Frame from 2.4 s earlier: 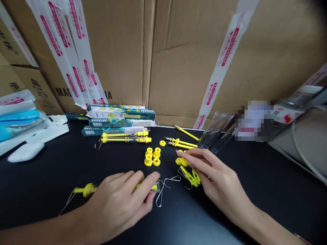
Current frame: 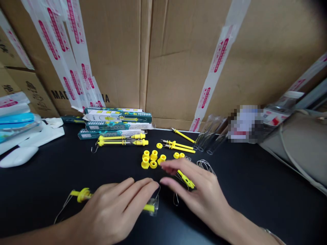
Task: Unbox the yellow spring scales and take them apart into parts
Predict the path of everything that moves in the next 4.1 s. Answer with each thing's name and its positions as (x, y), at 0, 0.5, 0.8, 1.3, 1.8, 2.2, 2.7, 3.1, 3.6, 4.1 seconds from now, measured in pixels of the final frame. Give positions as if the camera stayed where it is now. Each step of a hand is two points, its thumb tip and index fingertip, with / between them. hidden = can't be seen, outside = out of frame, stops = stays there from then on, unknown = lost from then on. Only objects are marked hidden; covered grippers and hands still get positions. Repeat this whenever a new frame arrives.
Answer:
yellow spring scale core with hook: (86, 195) (89, 192) (93, 188) (94, 186) (94, 187) (94, 186) (92, 188) (94, 188) (87, 193) (83, 197)
clear plastic tube: (149, 207) (150, 216) (148, 205) (149, 204) (150, 199) (149, 205) (148, 196) (151, 197) (148, 191) (148, 192)
yellow flanged end cap: (162, 159) (162, 159) (162, 159) (162, 159) (162, 159) (162, 159) (162, 159) (162, 159) (162, 159) (154, 164)
small yellow round nut: (153, 165) (153, 165) (153, 165) (153, 165) (154, 165) (156, 170) (155, 172) (160, 182) (174, 157) hidden
small metal spring: hidden (166, 181) (197, 153) (190, 160) (190, 159) (187, 159) hidden hidden hidden hidden
left hand: (138, 196)/(153, 187) (144, 201)/(157, 194) (146, 192)/(158, 176) (146, 195)/(160, 174) (144, 198)/(160, 172) (148, 200)/(163, 178) (150, 198)/(156, 181) (147, 196)/(153, 193) (144, 193)/(151, 185) (145, 194)/(158, 170)
right hand: (165, 178)/(161, 165) (172, 182)/(161, 177) (200, 154)/(196, 154) (197, 161)/(191, 161) (195, 161)/(191, 156) (193, 163)/(188, 162) (173, 189)/(155, 176) (163, 187)/(156, 182) (177, 161)/(171, 155) (165, 155)/(158, 151)

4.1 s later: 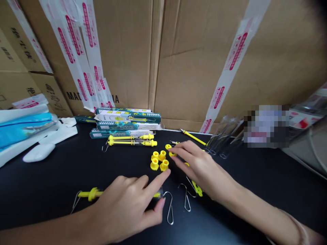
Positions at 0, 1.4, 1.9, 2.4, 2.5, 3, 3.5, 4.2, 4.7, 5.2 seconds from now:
yellow spring scale core with hook: (95, 195) (97, 192) (111, 188) (150, 180) (151, 179) (150, 163) (148, 164) (146, 171) (157, 185) (153, 183)
clear plastic tube: (157, 194) (157, 188) (167, 193) (172, 179) (173, 173) (149, 148) (146, 150) (138, 164) (141, 162) (139, 164)
flat yellow ring: (168, 147) (171, 159) stops
left hand: (154, 196)/(168, 172) (149, 193)/(157, 186) (156, 191)/(163, 193) (154, 182)/(147, 184) (156, 182)/(151, 186) (155, 163)/(158, 170) (156, 159)/(155, 168) (166, 187)/(169, 184) (173, 195)/(173, 192) (173, 189)/(170, 194)
right hand: (175, 157)/(167, 153) (180, 155)/(168, 151) (168, 202)/(164, 185) (197, 177)/(186, 158) (198, 187)/(188, 161) (167, 209)/(169, 212) (152, 222)/(152, 209) (172, 199)/(171, 216) (169, 200)/(153, 200) (166, 204)/(149, 204)

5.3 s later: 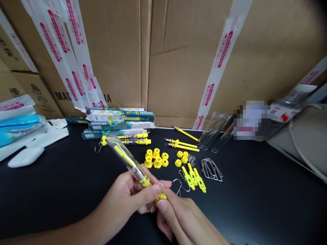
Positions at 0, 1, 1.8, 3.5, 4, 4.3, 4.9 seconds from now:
yellow spring scale core with hook: (145, 181) (135, 183) (146, 175) (161, 184) (164, 183) (159, 179) (162, 189)
clear plastic tube: (131, 162) (124, 166) (137, 156) (166, 154) (232, 144) (252, 140) (234, 138)
left hand: (164, 183)/(158, 191) (164, 182)/(144, 188) (163, 175)/(169, 188) (170, 191)/(175, 185) (174, 194)/(174, 203) (168, 186)/(164, 200) (172, 194)/(164, 213)
right hand: (156, 197)/(144, 203) (149, 205)/(143, 207) (157, 184)/(163, 226) (165, 196)/(160, 167) unknown

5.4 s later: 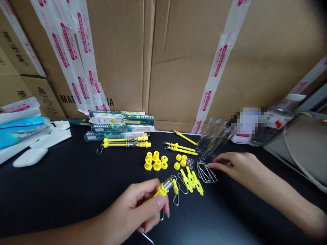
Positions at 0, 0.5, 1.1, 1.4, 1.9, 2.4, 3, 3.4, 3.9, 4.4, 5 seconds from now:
yellow spring scale core with hook: (162, 191) (161, 189) (161, 189) (161, 190) (161, 191) (161, 189) (162, 188) (161, 189) (162, 189) (159, 189) (125, 166)
yellow rod with metal tip: (185, 137) (185, 137) (185, 137) (176, 138) (164, 138) (163, 147) (163, 146) (163, 145) (163, 141) (172, 136) (172, 136)
yellow rod with metal tip: (181, 147) (181, 147) (165, 147) (168, 150) (168, 150) (168, 150) (168, 149) (168, 148) (172, 147) (169, 148) (157, 185)
yellow rod with metal tip: (182, 151) (182, 151) (166, 150) (171, 154) (171, 154) (171, 154) (171, 154) (170, 151) (168, 156) stops
flat yellow ring: (176, 146) (176, 146) (163, 147) (162, 148) (162, 148) (162, 148) (164, 147) (165, 147) (167, 145) (167, 147) (149, 172)
left hand: (171, 194)/(164, 213) (170, 192)/(164, 211) (173, 190)/(164, 213) (172, 191)/(164, 215) (171, 193)/(164, 216) (169, 192)/(165, 214) (169, 193)/(164, 213) (169, 193)/(165, 213) (168, 193)/(165, 214) (168, 195)/(157, 212) (152, 161)/(147, 163)

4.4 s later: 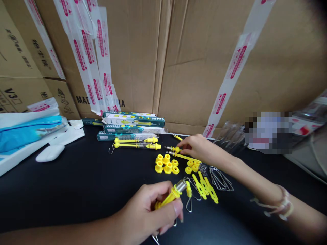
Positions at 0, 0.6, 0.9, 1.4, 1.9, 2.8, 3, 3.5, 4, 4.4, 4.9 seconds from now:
yellow spring scale core with hook: (174, 193) (140, 167) (141, 169) (138, 167) (141, 166) (145, 181) (146, 181) (149, 183) (170, 192) (173, 188) (158, 179)
yellow rod with metal tip: (179, 138) (179, 138) (179, 138) (179, 138) (179, 138) (179, 138) (182, 136) (180, 152) (183, 151) stops
yellow rod with metal tip: (179, 150) (173, 189) (174, 189) (152, 191) (170, 184) (186, 157) stops
flat yellow ring: (177, 150) (165, 175) (169, 183) (186, 168) (173, 182) stops
left hand: (186, 201)/(173, 217) (167, 164)/(160, 165) (165, 163)/(158, 172) (154, 155)/(145, 167) (164, 161)/(155, 171) (160, 157)/(156, 170) (158, 158)/(157, 172) (160, 161)/(166, 169) (176, 183)/(178, 199) (177, 183)/(182, 181) (165, 168)/(163, 169)
right hand: (181, 151)/(176, 149) (165, 188)/(166, 187) (164, 185)/(170, 200) (185, 172)/(179, 166) (173, 174)/(174, 177) (184, 144)/(181, 145) (180, 144)/(182, 137) (187, 150)/(179, 149) (177, 189)/(166, 178) (188, 192)/(185, 176) (168, 244)/(173, 225)

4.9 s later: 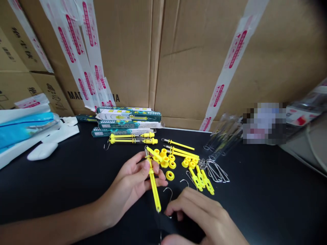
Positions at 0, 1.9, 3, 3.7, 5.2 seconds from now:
yellow spring scale core with hook: (152, 174) (171, 209) (168, 203) (171, 209) (169, 215)
left hand: (160, 162)/(157, 163) (167, 198)/(169, 218) (167, 193)/(167, 207) (158, 203)/(187, 191) (164, 209)/(189, 196)

